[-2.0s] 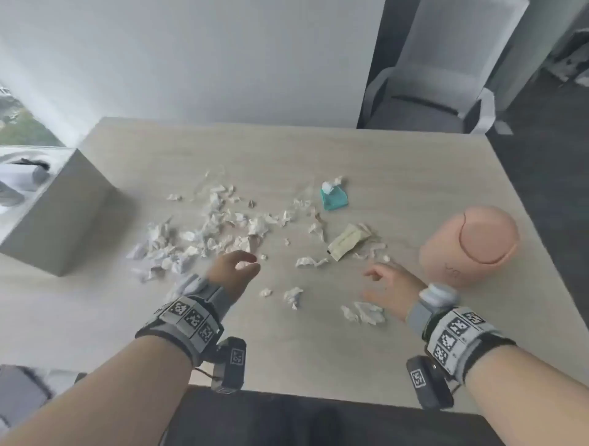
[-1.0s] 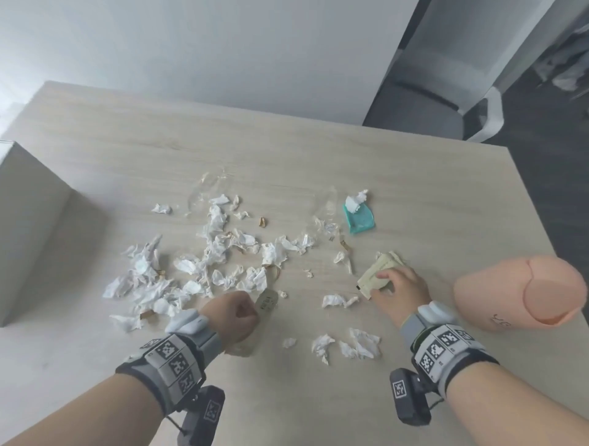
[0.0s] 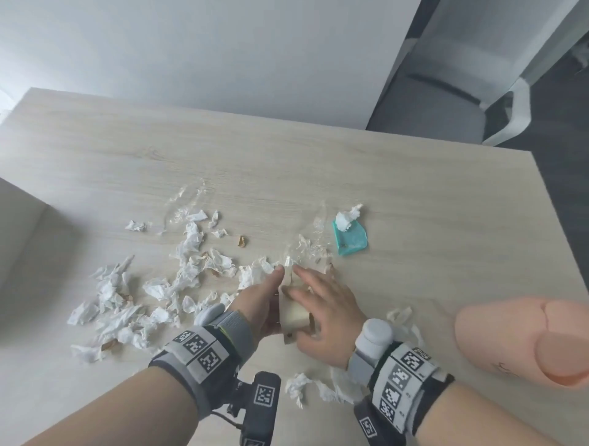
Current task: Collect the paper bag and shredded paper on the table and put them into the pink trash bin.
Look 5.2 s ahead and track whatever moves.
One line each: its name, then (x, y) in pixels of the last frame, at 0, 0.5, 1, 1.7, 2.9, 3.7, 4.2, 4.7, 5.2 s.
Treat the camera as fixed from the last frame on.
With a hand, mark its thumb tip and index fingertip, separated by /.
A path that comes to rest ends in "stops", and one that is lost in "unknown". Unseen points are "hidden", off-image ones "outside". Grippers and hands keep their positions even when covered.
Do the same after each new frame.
beige printed paper bag: (287, 311) (251, 312) (249, 312) (251, 358) (329, 402) (480, 383) (540, 398) (581, 374) outside
plain beige paper bag: (296, 311) (259, 303) (257, 305) (260, 351) (336, 399) (494, 384) (552, 404) outside outside
pink trash bin swing lid: (564, 349) (564, 349) (564, 349) (564, 349) (564, 349) (564, 349) (564, 349) (564, 349) (580, 318)
left hand: (285, 270)/(300, 292) (247, 294)/(253, 298) (244, 294)/(250, 296) (263, 328)/(264, 337) (331, 372)/(328, 338) (470, 385)/(460, 365) (539, 403)/(516, 370) (572, 393)/(568, 389) (548, 346)/(558, 312)
right hand: (295, 331)/(282, 288) (290, 275)/(283, 251) (303, 276)/(298, 250) (263, 356)/(257, 314) (345, 373)/(351, 361) (493, 398)/(489, 372) (566, 406)/(554, 406) (575, 381)/(583, 385) outside

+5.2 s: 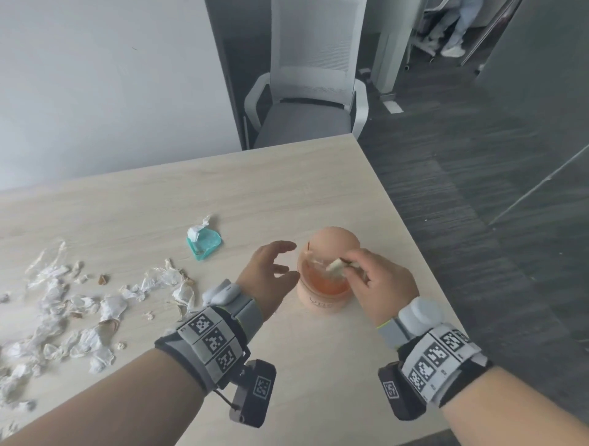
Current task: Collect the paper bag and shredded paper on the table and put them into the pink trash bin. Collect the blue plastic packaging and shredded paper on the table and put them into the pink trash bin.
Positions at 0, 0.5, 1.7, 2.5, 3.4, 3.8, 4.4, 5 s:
blue plastic packaging: (205, 243) (205, 243) (205, 243) (197, 241) (140, 303) (167, 308) (181, 328) (173, 353)
pile of shredded white paper: (69, 326) (69, 326) (69, 326) (117, 319) (137, 321) (138, 331) (118, 333) (109, 334)
pink trash bin swing lid: (332, 245) (340, 245) (343, 252) stops
left hand: (295, 272)/(297, 244) (314, 296)/(322, 238) (104, 361)/(94, 328) (66, 332)/(56, 298) (89, 299)/(92, 265) (60, 314)/(81, 299) (42, 311)/(42, 303) (80, 331)/(79, 320)
right hand: (345, 268)/(341, 260) (327, 288)/(334, 293) (228, 308)/(244, 277) (175, 249)/(196, 224) (110, 276)/(122, 249) (147, 282)/(142, 275) (178, 316)/(167, 319) (181, 345)/(173, 345)

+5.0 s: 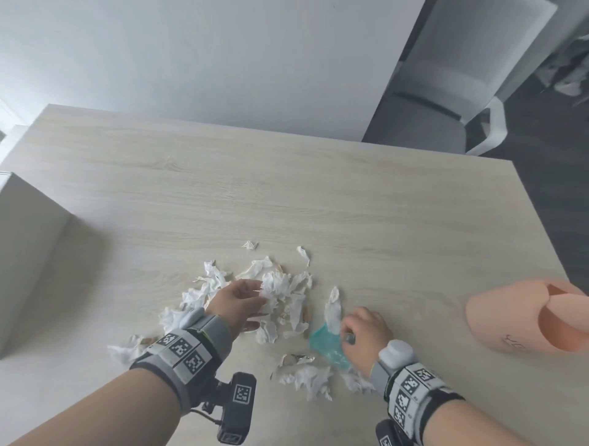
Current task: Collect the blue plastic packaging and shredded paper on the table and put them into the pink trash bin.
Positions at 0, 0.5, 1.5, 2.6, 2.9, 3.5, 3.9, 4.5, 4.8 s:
blue plastic packaging: (329, 344) (348, 332) (458, 338) (505, 349) (506, 335) (529, 339) (542, 352) (568, 348) outside
pile of shredded white paper: (253, 299) (235, 297) stops
left hand: (264, 299)/(262, 286) (307, 310)/(305, 290) (455, 351)/(461, 332) (500, 377)/(515, 337) (477, 359)/(497, 341) (516, 348)/(539, 345) (537, 346)/(544, 352) (549, 347)/(559, 340) outside/(578, 337)
right hand: (348, 341)/(347, 341) (362, 330)/(360, 326) (469, 340)/(466, 326) (508, 351)/(518, 346) (516, 376)/(519, 336) (528, 351)/(536, 351) (541, 357)/(557, 362) (574, 353)/(572, 340) (579, 344)/outside

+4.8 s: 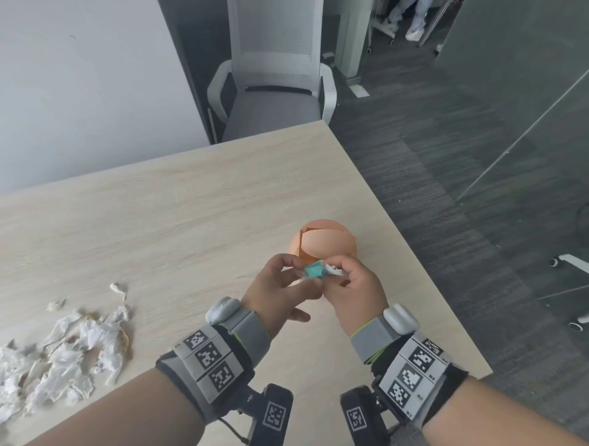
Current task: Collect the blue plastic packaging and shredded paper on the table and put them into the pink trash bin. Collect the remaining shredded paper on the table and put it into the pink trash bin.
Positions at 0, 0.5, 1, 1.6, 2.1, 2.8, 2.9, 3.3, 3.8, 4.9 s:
pile of shredded white paper: (64, 360) (64, 360) (64, 360) (64, 360) (64, 360) (64, 360) (69, 362) (75, 363) (69, 367) (78, 359)
left hand: (318, 281)/(307, 271) (315, 277)/(309, 273) (308, 280)/(325, 266) (315, 290)/(319, 281) (311, 286)/(326, 271) (34, 422)/(17, 393) outside (6, 440)/outside outside (24, 445)/(24, 391)
right hand: (315, 276)/(319, 269) (325, 273)/(334, 271) (332, 272)/(329, 271) (317, 289)/(325, 289) (319, 285)/(320, 286) (198, 399)/(164, 378) (185, 399)/(153, 383) (88, 406)/(84, 381) (80, 397)/(81, 357) (75, 423)/(68, 415)

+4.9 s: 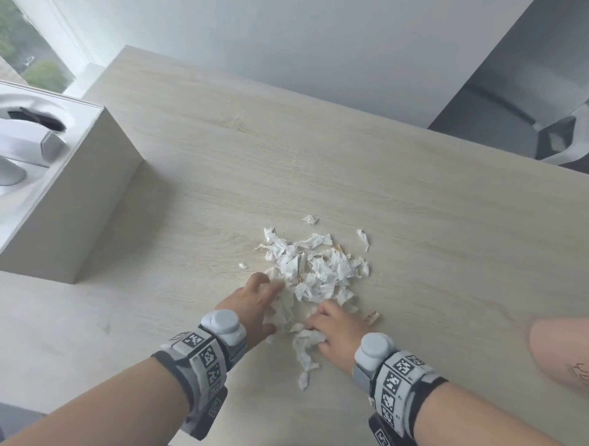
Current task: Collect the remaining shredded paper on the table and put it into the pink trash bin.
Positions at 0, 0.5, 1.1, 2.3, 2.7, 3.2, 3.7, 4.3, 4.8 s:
pile of shredded white paper: (308, 276) (310, 278) (321, 280) (428, 326) (521, 352) outside outside outside outside
left hand: (277, 328)/(283, 282) (277, 286)/(281, 279) (314, 316)/(304, 238) (432, 320)/(449, 300) (552, 346)/(552, 342) outside outside outside outside
right hand: (317, 338)/(305, 324) (348, 266)/(353, 249) (350, 275)/(348, 256) (433, 367)/(448, 317) (544, 375)/(546, 363) outside outside outside outside

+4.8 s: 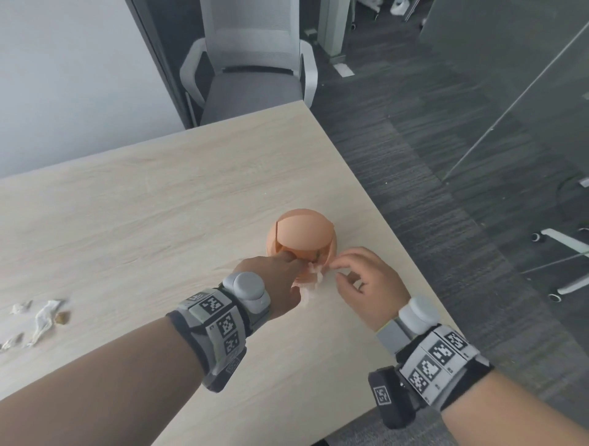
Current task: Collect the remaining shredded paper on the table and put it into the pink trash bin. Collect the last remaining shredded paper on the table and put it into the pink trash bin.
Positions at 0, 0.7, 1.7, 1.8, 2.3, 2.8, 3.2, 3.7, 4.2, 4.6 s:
pile of shredded white paper: (311, 274) hidden hidden hidden hidden (299, 270) hidden hidden hidden hidden
small bunch of white paper scraps: (34, 408) (34, 408) (34, 408) (34, 408) (34, 408) (34, 408) (34, 408) (36, 421) (25, 426) (16, 431)
left hand: (298, 285)/(306, 264) (293, 285)/(300, 264) (293, 309)/(301, 314) (300, 293)/(311, 292) (308, 290)/(307, 277) (140, 347)/(148, 334) outside (7, 419)/outside (8, 439)/(10, 382) outside
right hand: (336, 276)/(327, 269) (307, 292)/(297, 273) (325, 295)/(315, 281) (328, 290)/(318, 277) (320, 295)/(309, 277) (222, 333)/(218, 323) (141, 377)/(156, 319) (59, 388)/(60, 339) (10, 383)/outside outside

